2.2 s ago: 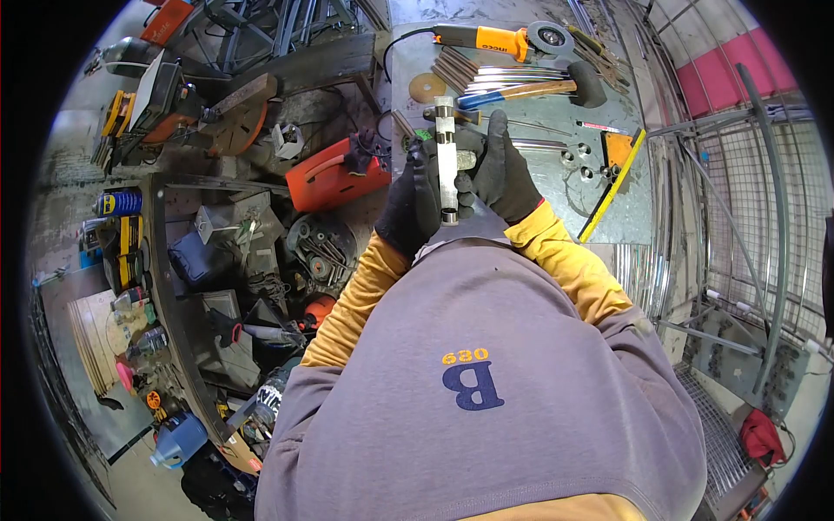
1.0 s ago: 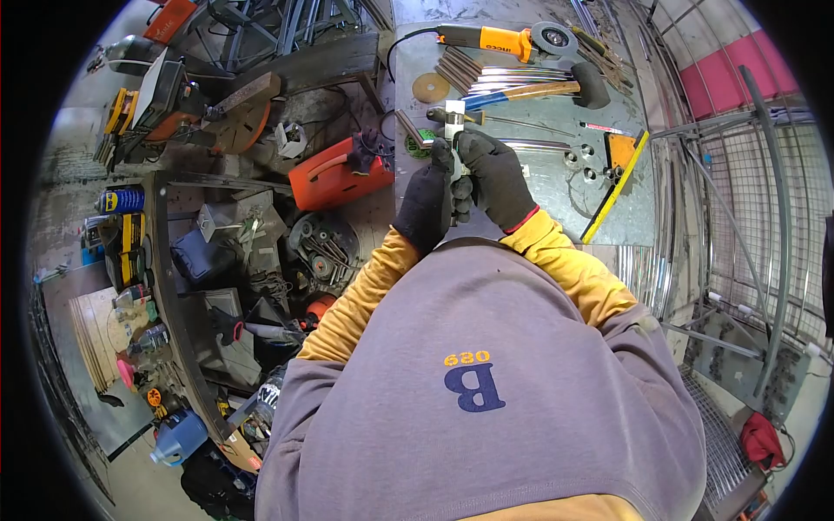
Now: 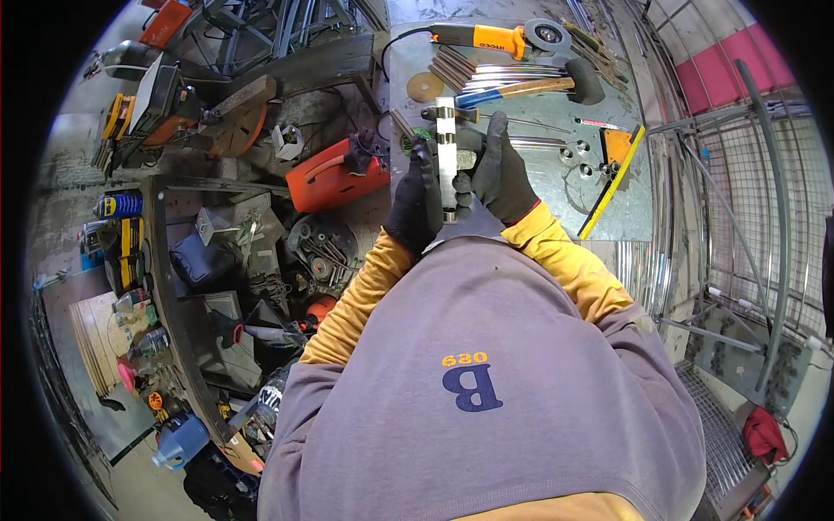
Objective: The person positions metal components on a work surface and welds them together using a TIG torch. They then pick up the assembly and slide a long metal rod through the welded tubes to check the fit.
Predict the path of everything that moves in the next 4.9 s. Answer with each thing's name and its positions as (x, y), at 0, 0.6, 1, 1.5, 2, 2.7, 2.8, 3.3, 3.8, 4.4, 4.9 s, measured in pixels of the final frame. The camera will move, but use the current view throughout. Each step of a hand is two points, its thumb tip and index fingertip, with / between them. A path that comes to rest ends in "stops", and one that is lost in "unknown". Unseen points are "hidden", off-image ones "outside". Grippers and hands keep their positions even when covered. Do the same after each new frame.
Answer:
left hand: (419, 143)/(462, 158) (412, 138)/(465, 159) (415, 143)/(460, 151) (422, 139)/(462, 164) (432, 144)/(461, 169) (432, 141)/(458, 175) (433, 142)/(456, 175) (431, 142)/(460, 175) (430, 143)/(462, 172) (409, 136)/(463, 158) (409, 137)/(463, 159)
right hand: (507, 115)/(448, 125) (502, 118)/(450, 126) (499, 118)/(448, 129) (464, 133)/(444, 136) (454, 144)/(439, 139) (455, 140)/(440, 137) (454, 141)/(438, 137) (455, 142)/(440, 140) (454, 143)/(440, 138) (467, 129)/(448, 130) (509, 116)/(445, 123)

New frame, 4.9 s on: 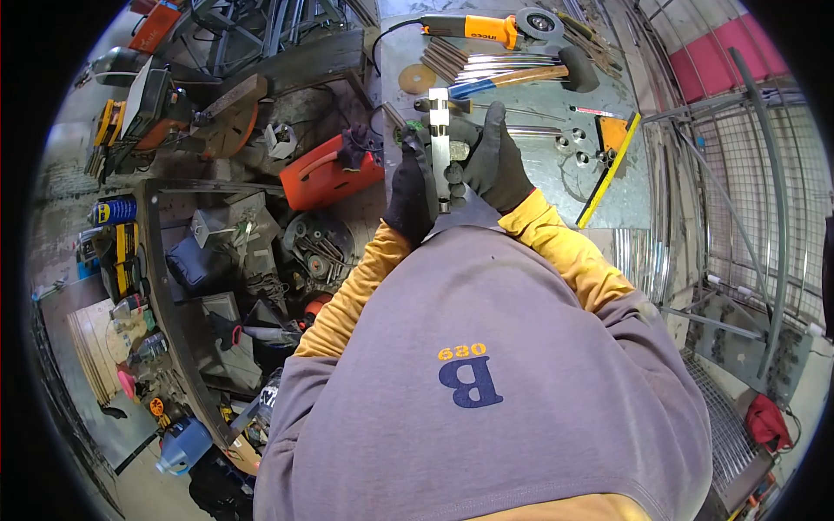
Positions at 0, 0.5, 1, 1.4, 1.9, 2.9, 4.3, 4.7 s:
steel latch plate with short tubes: (440, 150) (441, 149) (445, 150) (447, 148) (449, 149) (440, 149) (443, 161) (461, 154)
left hand: (402, 127)/(458, 148) (406, 128)/(456, 151) (429, 140)/(452, 161) (425, 136)/(453, 161) (428, 137)/(452, 161) (414, 132)/(448, 137) (410, 135)/(464, 147) (442, 167)/(472, 172)
right hand: (503, 104)/(438, 113) (505, 114)/(446, 107) (446, 128)/(432, 124) (449, 128)/(431, 127) (450, 129)/(432, 126) (490, 107)/(429, 122) (480, 112)/(437, 129) (449, 163)/(453, 147)

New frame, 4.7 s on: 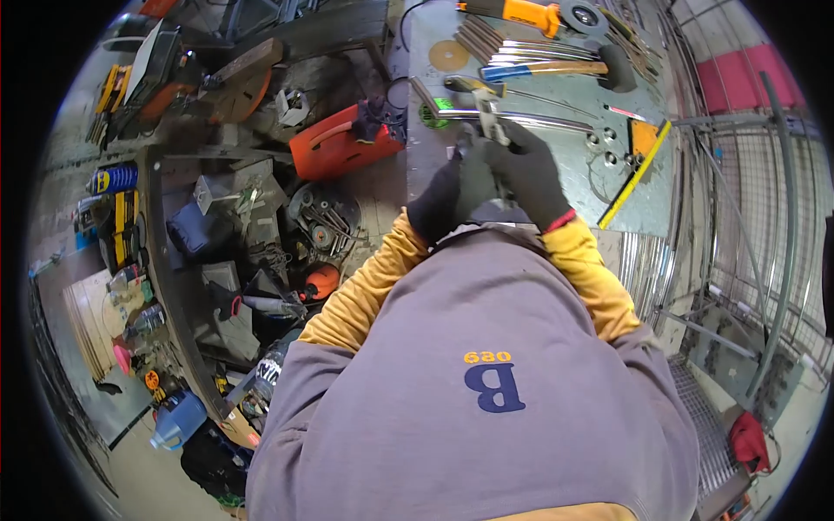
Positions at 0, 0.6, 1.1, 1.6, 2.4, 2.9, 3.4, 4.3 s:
steel latch plate with short tubes: (495, 141) (471, 186) (475, 182) (475, 179) (488, 183) (480, 183) (481, 192) (482, 193)
TIG torch with pink nozzle: hidden hidden (447, 181) (452, 186) (328, 190) (400, 190) (403, 193) (416, 207)
left hand: (475, 152)/(505, 161) (355, 203)/(363, 201) (459, 183)/(461, 177) (456, 187)/(455, 186) (325, 216)/(323, 193) (387, 209)/(398, 191) (395, 202)/(399, 197) (414, 220)/(412, 213)
right hand: (482, 149)/(485, 132) (467, 188)/(459, 170) (455, 197)/(482, 178) (454, 193)/(477, 178) (523, 192)/(561, 175) (480, 173)/(544, 152) (472, 183)/(539, 161) (476, 183)/(543, 163)

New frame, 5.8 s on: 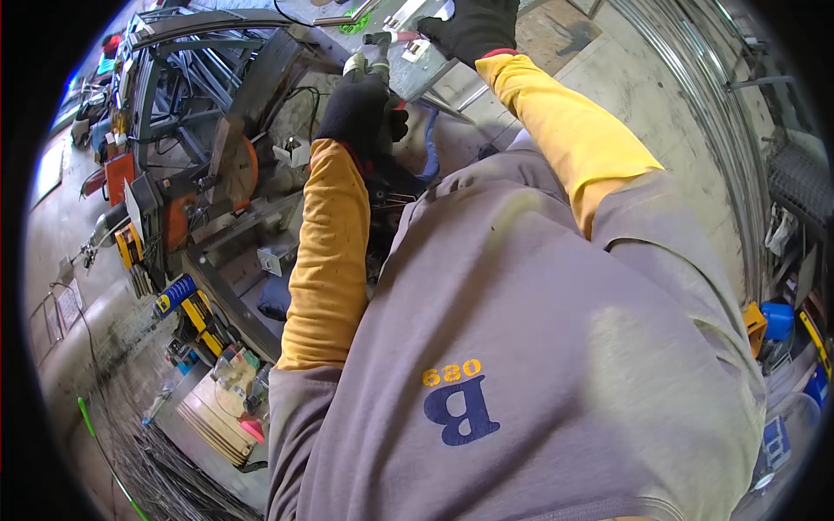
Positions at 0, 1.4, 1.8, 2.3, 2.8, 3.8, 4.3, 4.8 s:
steel latch plate with short tubes: (434, 29) (430, 28) (426, 26) (431, 28) (420, 39) (408, 33) (414, 33) (415, 32)
TIG torch with pink nozzle: (378, 68) (371, 62) (370, 59) (332, 98) (350, 121) (395, 93) stops
left hand: (385, 61)/(386, 53) (376, 87)/(377, 77) (376, 73)/(379, 68) (335, 108)/(343, 104) (347, 139)/(344, 127) (399, 104)/(420, 110) (407, 102)/(420, 108) (403, 98)/(412, 106)
right hand: (422, 22)/outside (419, 20)/outside (418, 21)/outside (450, 27)/outside (462, 48)/(445, 14) (406, 38)/(405, 27) stops

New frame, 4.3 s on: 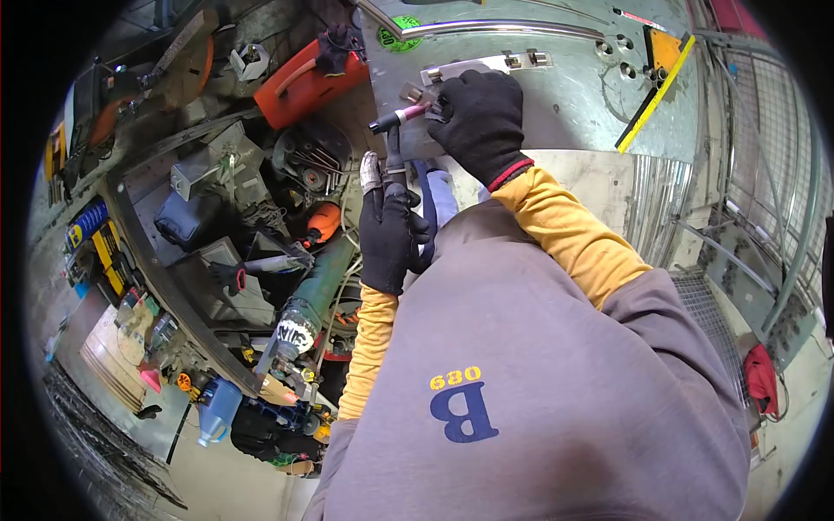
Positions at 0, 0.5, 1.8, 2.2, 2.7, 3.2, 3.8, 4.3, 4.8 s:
left hand: (397, 188)/(404, 189) (396, 184)/(398, 184) (397, 184)/(400, 184) (400, 184)/(399, 181) (399, 184)/(392, 172) (397, 186)/(376, 161) (397, 184)/(388, 172) (397, 185)/(398, 186) (396, 185)/(390, 175)
right hand: (433, 115)/(448, 101) (433, 111)/(448, 98) (433, 115)/(447, 98) (428, 114)/(449, 80) (433, 114)/(448, 100) stops

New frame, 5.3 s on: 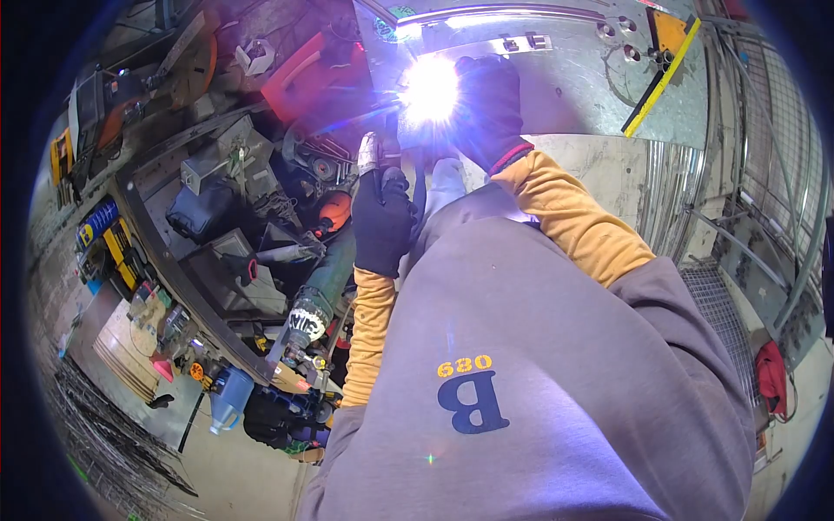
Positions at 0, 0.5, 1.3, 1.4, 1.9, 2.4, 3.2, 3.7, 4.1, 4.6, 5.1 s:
steel latch plate with short tubes: (448, 95) (448, 94) (450, 95) (449, 95) (449, 95) (449, 94) (466, 108) (463, 113) (443, 121) (441, 121) (435, 97)
TIG torch with pink nozzle: (391, 148) (392, 149) (392, 149) (392, 149) (392, 149) (386, 154) (346, 212) (342, 205) (358, 176) (345, 172) (365, 150)
left hand: (397, 173)/(373, 144) (399, 175)/(399, 168) (396, 173)/(398, 168) (397, 173)/(398, 169) (398, 173)/(379, 147) (392, 185)/(365, 157) (351, 229)/(325, 213) (344, 225)/(320, 205) (356, 200)/(362, 186) (345, 201)/(321, 163) (362, 176)/(364, 157)
right hand: (425, 95)/(447, 67) (431, 100)/(444, 87) (432, 100)/(442, 83) (431, 101)/(442, 83) (426, 98)/(445, 76) (433, 96)/(443, 81) (538, 136)/(515, 161) (502, 130)/(475, 153) (457, 148)/(445, 160) (427, 153)/(414, 152) (405, 134)/(393, 167)

